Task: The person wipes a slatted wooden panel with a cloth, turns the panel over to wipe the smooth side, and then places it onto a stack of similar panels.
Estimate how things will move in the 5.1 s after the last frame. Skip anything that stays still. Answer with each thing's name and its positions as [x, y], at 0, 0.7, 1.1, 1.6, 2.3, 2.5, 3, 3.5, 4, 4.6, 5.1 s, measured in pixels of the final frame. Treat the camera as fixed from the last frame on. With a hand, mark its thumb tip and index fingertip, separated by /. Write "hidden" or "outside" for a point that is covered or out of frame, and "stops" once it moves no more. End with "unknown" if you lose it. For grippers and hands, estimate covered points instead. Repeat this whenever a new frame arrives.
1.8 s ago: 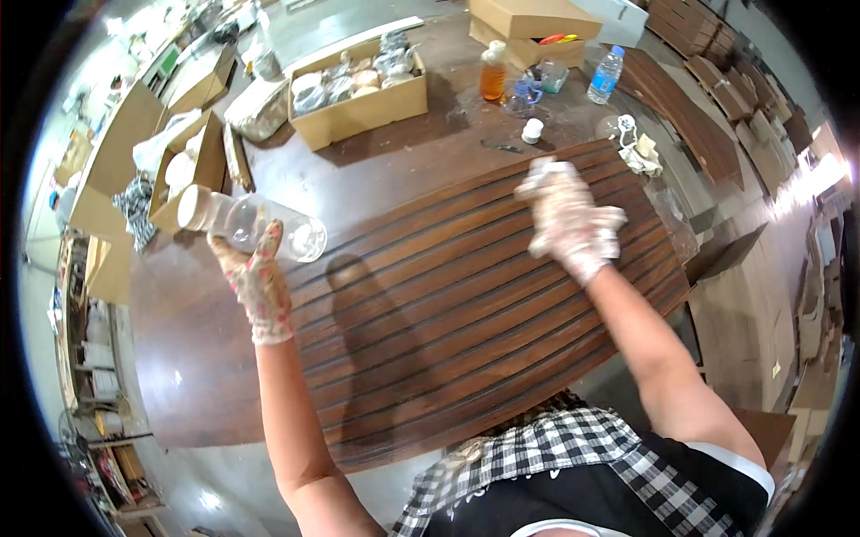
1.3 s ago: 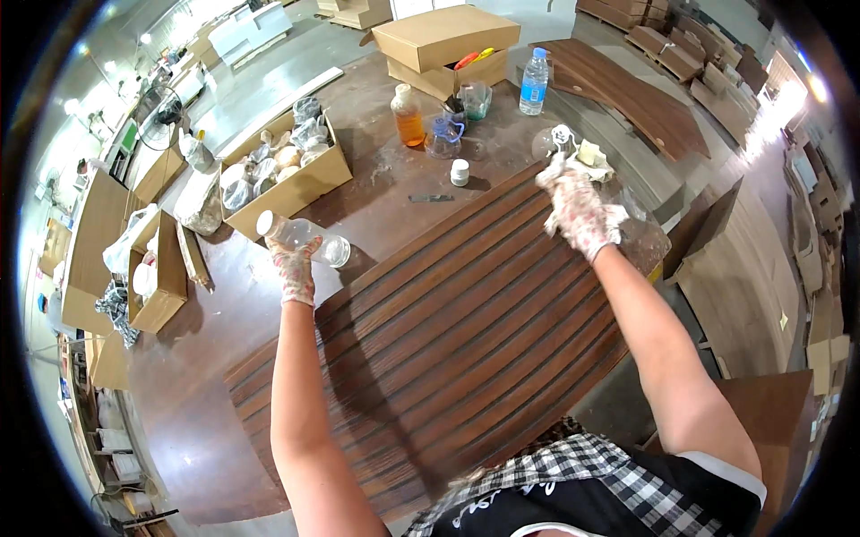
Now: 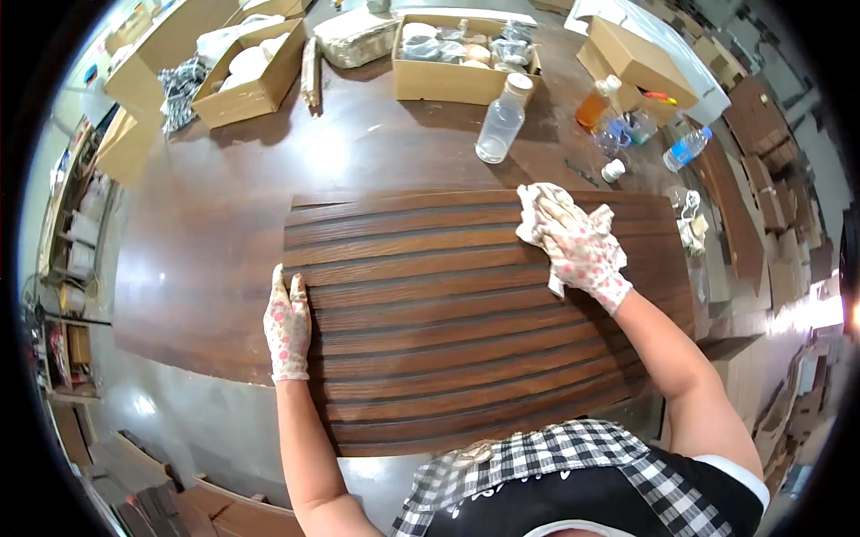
slatted wooden panel: [497, 315] [505, 314] [475, 310] [449, 309] [454, 308] [461, 309] [462, 314] [459, 314] [448, 312] [481, 314] [489, 317]
stained white cloth: [558, 226] [393, 220] [528, 297] [505, 287] [453, 274] [332, 251] [356, 221] [345, 216] [495, 223] [557, 306] [413, 359]
left hand: [295, 277]/[279, 265] [293, 270]/[289, 252] [267, 269]/[275, 257] [322, 379]/[276, 356] [331, 379]/[298, 356] [337, 378]/[304, 353] [343, 386]/[304, 354] [343, 387]/[306, 355] [325, 381]/[291, 352] [299, 381]/[273, 351] [305, 370]/[285, 335]
right hand: [534, 241]/[525, 210] [379, 235]/[369, 206] [522, 326]/[497, 302] [502, 311]/[488, 280] [453, 290]/[434, 254] [329, 276]/[313, 253] [347, 242]/[342, 215] [329, 231]/[333, 202] [466, 221]/[473, 192] [528, 318]/[534, 275] [472, 328]/[397, 345]

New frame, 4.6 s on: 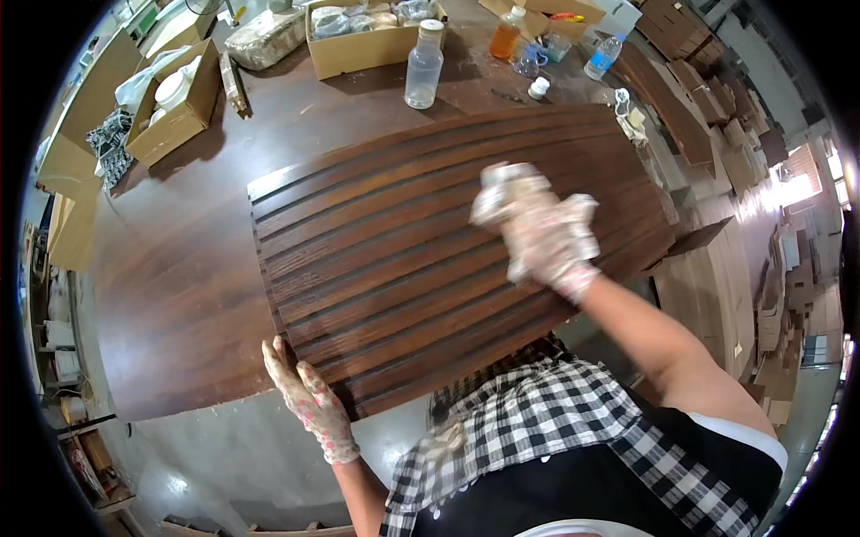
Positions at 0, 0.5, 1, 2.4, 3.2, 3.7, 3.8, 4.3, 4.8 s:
slatted wooden panel: [457, 235] [463, 236] [472, 230] [473, 239] [475, 234] [456, 176] [450, 142] [476, 165] [483, 228]
stained white cloth: [527, 212] [404, 303] [605, 267] [578, 161] [622, 128] [673, 90] [696, 75] [713, 129] [694, 224]
left hand: [298, 362]/[264, 343] [302, 353]/[272, 324] [282, 354]/[259, 322] [263, 263]/[234, 253] [274, 253]/[246, 242] [177, 213]/[198, 218] [132, 191]/[157, 187] [124, 300]/[157, 291] [193, 393]/[186, 377]
right hand: [503, 232]/[496, 190] [452, 256]/[384, 291] [586, 274]/[573, 248] [586, 161]/[573, 141] [620, 116]/[612, 112] [679, 87]/[669, 83] [688, 76]/[684, 67] [727, 145]/[714, 114] [712, 206]/[705, 194]

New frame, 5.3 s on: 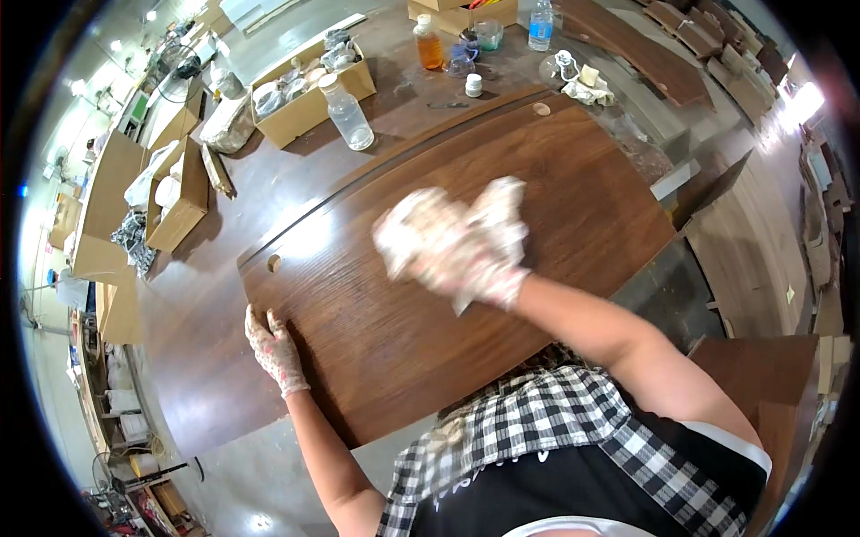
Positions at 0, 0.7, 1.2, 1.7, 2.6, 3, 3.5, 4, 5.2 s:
slatted wooden panel: [450, 262] [449, 279] [463, 274] [448, 263] stops
stained white cloth: [443, 231] [396, 201] [375, 206] [542, 155] [609, 161] [588, 176] [587, 184] [588, 172] [510, 241]
clear bottle with white cap: [347, 114] [347, 114] [347, 114] [347, 114] [347, 114] [347, 114] [333, 122] [497, 132] [433, 289]
left hand: [269, 316]/[248, 310] [264, 328]/[247, 322] [259, 327]/[241, 321] [243, 338]/[237, 326] [286, 328]/[274, 318] [306, 211]/[287, 208] [343, 128]/[303, 134] [468, 187]/[441, 157] [441, 335]/[402, 278]
right hand: [415, 269]/[405, 230] [367, 222]/[362, 191] [348, 231]/[341, 198] [511, 144]/[504, 128] [590, 164]/[587, 145] [583, 187]/[567, 162] [571, 197]/[552, 178] [572, 163]/[563, 155] [500, 212]/[484, 210]

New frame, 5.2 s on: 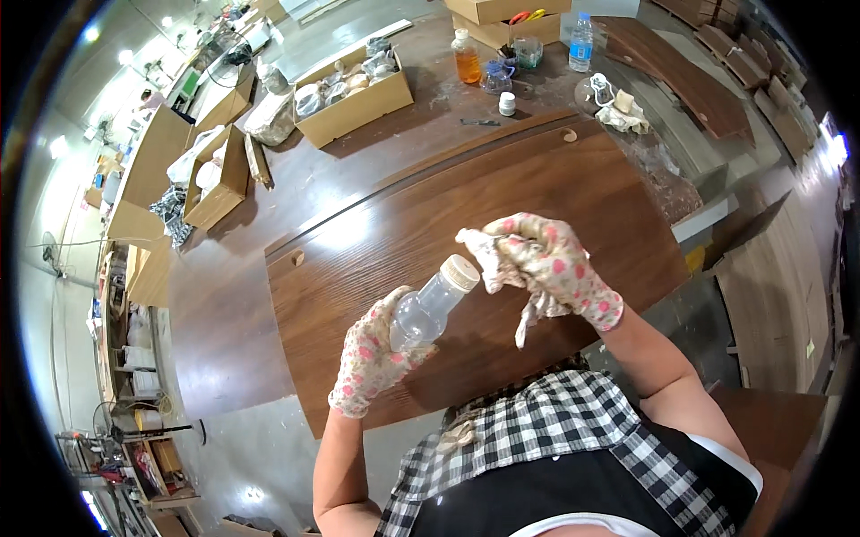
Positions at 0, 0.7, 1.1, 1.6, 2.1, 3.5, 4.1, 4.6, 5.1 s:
stained white cloth: [511, 271] [530, 243] [583, 156] [520, 169] [433, 191] [342, 238] [342, 248] [323, 349] [316, 363]
clear bottle with white cap: [427, 309] [443, 253] [329, 253] [320, 265] [310, 260] [251, 333] [246, 338] [218, 438] [265, 492]
left hand: [436, 349]/[408, 290] [427, 281]/[420, 233] [367, 268]/[319, 253] [370, 276]/[328, 263] [357, 274]/[319, 264] [299, 334]/[274, 323] [294, 336]/[269, 328] [258, 419]/[236, 422] [297, 468]/[279, 475]
right hand: [505, 242]/[490, 238] [513, 220]/[506, 213] [549, 144]/[545, 143] [497, 174]/[501, 165] [420, 199]/[416, 191] [322, 268]/[319, 259] [319, 271]/[319, 264] [319, 390]/[312, 386] [319, 393]/[305, 392]

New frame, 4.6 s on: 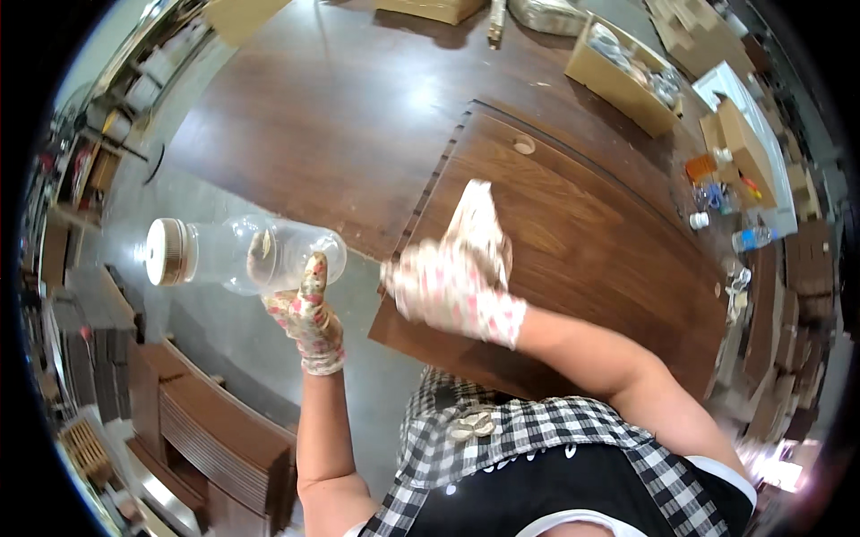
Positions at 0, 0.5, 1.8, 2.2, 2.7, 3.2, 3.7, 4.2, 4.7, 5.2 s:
stained white cloth: [468, 248] [438, 251] [674, 342] [682, 362] [670, 408] [693, 361] [706, 340] [709, 401] [673, 359] [677, 337]
clear bottle with white cap: [249, 255] [245, 359] [485, 267] [578, 180] [587, 114] [571, 115] [594, 129] stops
small yellow sponge: [746, 296] [746, 296] [746, 296] [746, 296] [746, 296] [746, 296] [746, 296] [746, 296] [746, 296] [736, 277]
left hand: [317, 261]/[264, 233] [297, 348]/[252, 334] [511, 303]/[472, 234] [593, 226]/[576, 161] [605, 136]/[594, 102] [580, 137]/[576, 106] [593, 170]/[584, 152] [611, 165]/[611, 148] [660, 366]/[678, 347] [669, 338]/[680, 330]
right hand: [413, 282]/[409, 270] [399, 280]/[383, 265] [659, 307]/[660, 306] [670, 323]/[671, 326] [657, 384]/[667, 371] [678, 351]/[683, 340] [699, 306]/[697, 300] [711, 398]/[713, 393] [718, 329]/[718, 325] [723, 266]/[729, 265]

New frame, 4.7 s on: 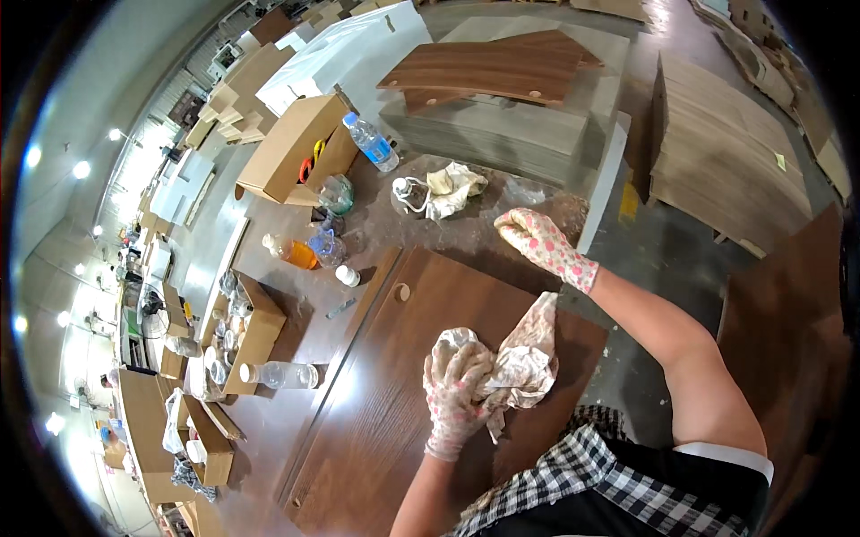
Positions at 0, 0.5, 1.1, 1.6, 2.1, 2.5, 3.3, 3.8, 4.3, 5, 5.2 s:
stained white cloth: [504, 365] [471, 361] [441, 358] [437, 350] [471, 345] [608, 348] outside outside outside outside outside
small yellow sponge: [441, 181] [442, 173] [580, 292] [627, 326] [640, 310] [669, 311] [486, 510] outside outside outside outside
left hand: [503, 392]/[487, 361] [463, 383]/[454, 368] [434, 386]/[424, 364] [426, 382]/[418, 357] [458, 370]/[450, 346] [598, 382]/[612, 340] outside outside outside outside outside/[440, 531]
right hand: [504, 232]/[500, 226] [435, 181]/[439, 161] [579, 309]/[561, 287] [616, 338]/[614, 311] [627, 321]/[633, 294] [662, 316]/[671, 290] [501, 493]/[510, 472] outside outside outside outside

